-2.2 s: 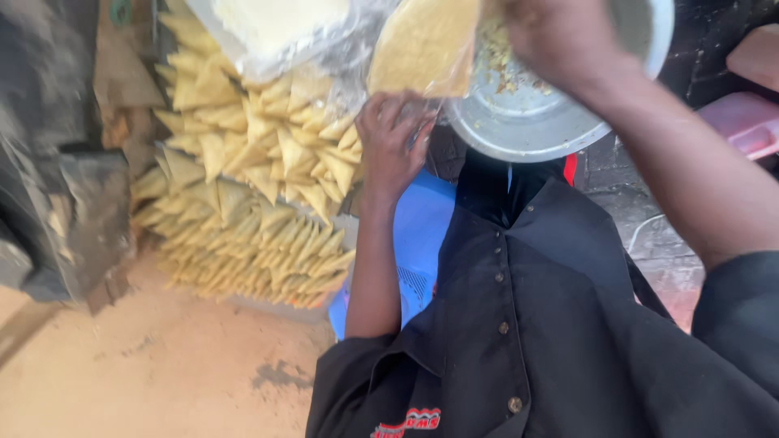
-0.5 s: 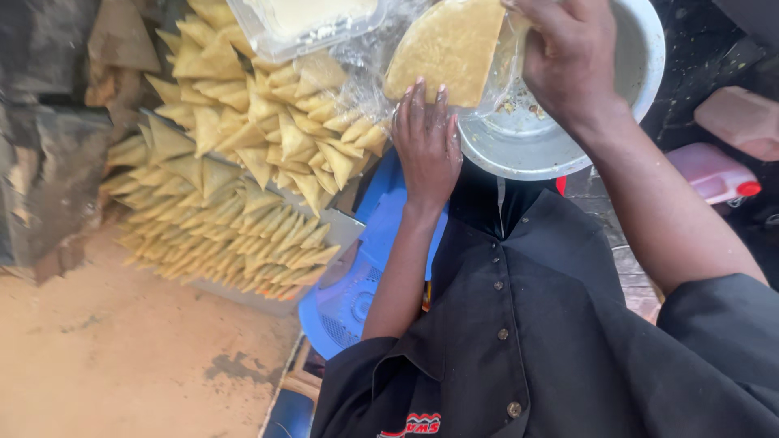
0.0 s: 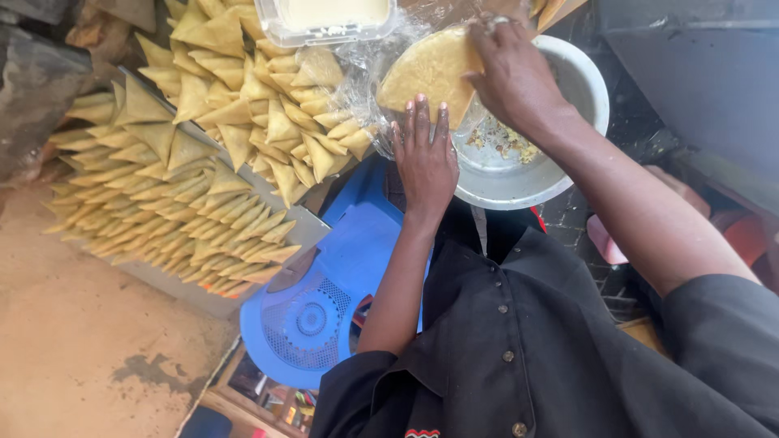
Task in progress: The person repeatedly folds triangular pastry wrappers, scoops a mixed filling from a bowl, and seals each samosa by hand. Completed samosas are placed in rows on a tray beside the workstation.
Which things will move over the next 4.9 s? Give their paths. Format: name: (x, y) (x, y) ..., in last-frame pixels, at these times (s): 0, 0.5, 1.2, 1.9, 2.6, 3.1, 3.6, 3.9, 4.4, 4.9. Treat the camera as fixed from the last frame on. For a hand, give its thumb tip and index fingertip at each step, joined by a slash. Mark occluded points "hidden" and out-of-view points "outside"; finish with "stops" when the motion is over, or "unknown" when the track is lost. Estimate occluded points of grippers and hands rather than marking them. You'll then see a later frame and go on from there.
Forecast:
thin yellow fan-shaped pastry wrapper: (431, 73) (431, 73) (430, 57) (415, 79) (351, 147) (426, 68) (431, 67) (428, 61) (486, 21) (425, 51)
left hand: (450, 131)/(446, 95) (443, 133)/(437, 88) (444, 138)/(438, 89) (455, 124)/(401, 100) (333, 172)/(324, 149) (384, 101)/(383, 81) (384, 98)/(380, 88) (396, 111)/(381, 95) (394, 122)/(426, 92) (377, 98)/(398, 67)
right hand: (473, 63)/(480, 15) (465, 52)/(479, 26) (464, 49)/(482, 19) (436, 75)/(450, 62) (450, 106)/(443, 80) (444, 95)/(442, 73) (446, 118)/(438, 107) (449, 61)/(451, 57) (480, 26)/(485, 22) (425, 110)/(418, 99)

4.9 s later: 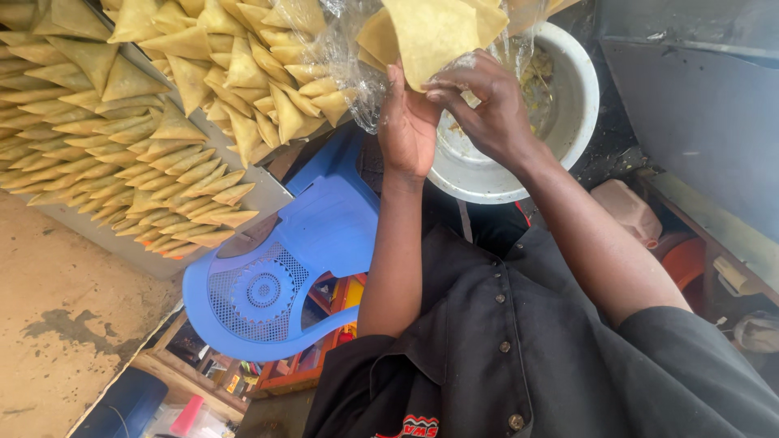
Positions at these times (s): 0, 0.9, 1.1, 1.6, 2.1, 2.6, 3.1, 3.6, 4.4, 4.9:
thin yellow fan-shaped pastry wrapper: (435, 34) (489, 56) (496, 72) (511, 82) (508, 83) (505, 84) (483, 82) (480, 86) (668, 89) (500, 118)
thin yellow fan-shaped pastry wrapper: hidden hidden hidden hidden hidden hidden hidden hidden (424, 71) (405, 62)
left hand: (387, 72)/(414, 43) (449, 89)/(443, 67) (439, 84)/(441, 82) (461, 106)/(463, 99) (472, 114)/(472, 107) (478, 111)/(472, 104) (466, 105)/(465, 99) (465, 80)/(460, 62) (400, 82)/(351, 50) (490, 138)/(492, 103)
right hand: (436, 95)/(432, 82) (455, 81)/(459, 54) (454, 95)/(459, 71) (467, 122)/(477, 91) (473, 123)/(481, 101) (477, 122)/(485, 98) (485, 104)/(487, 91) (519, 90)/(523, 78) (715, 103)/(721, 71) (508, 140)/(546, 77)

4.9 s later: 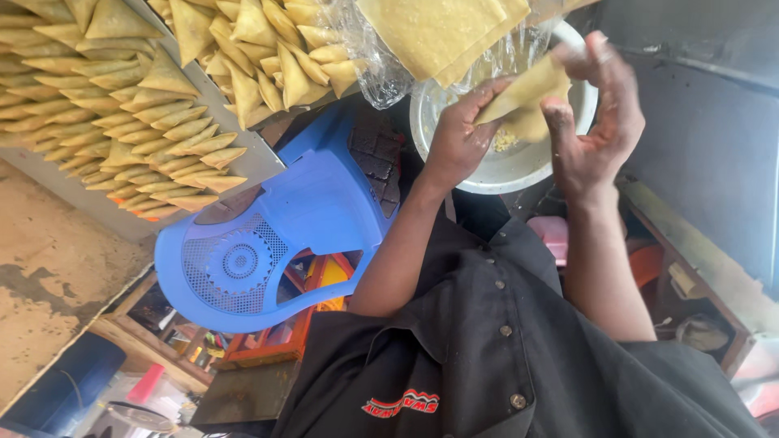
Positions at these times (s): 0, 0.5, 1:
thin yellow fan-shaped pastry wrapper: (531, 95) (452, 90) (442, 44)
left hand: (513, 116)/(520, 81) (399, 94)/(403, 82) (405, 67)/(403, 37)
right hand: (541, 115)/(590, 53) (489, 87)/(495, 63) (490, 48)/(499, 12)

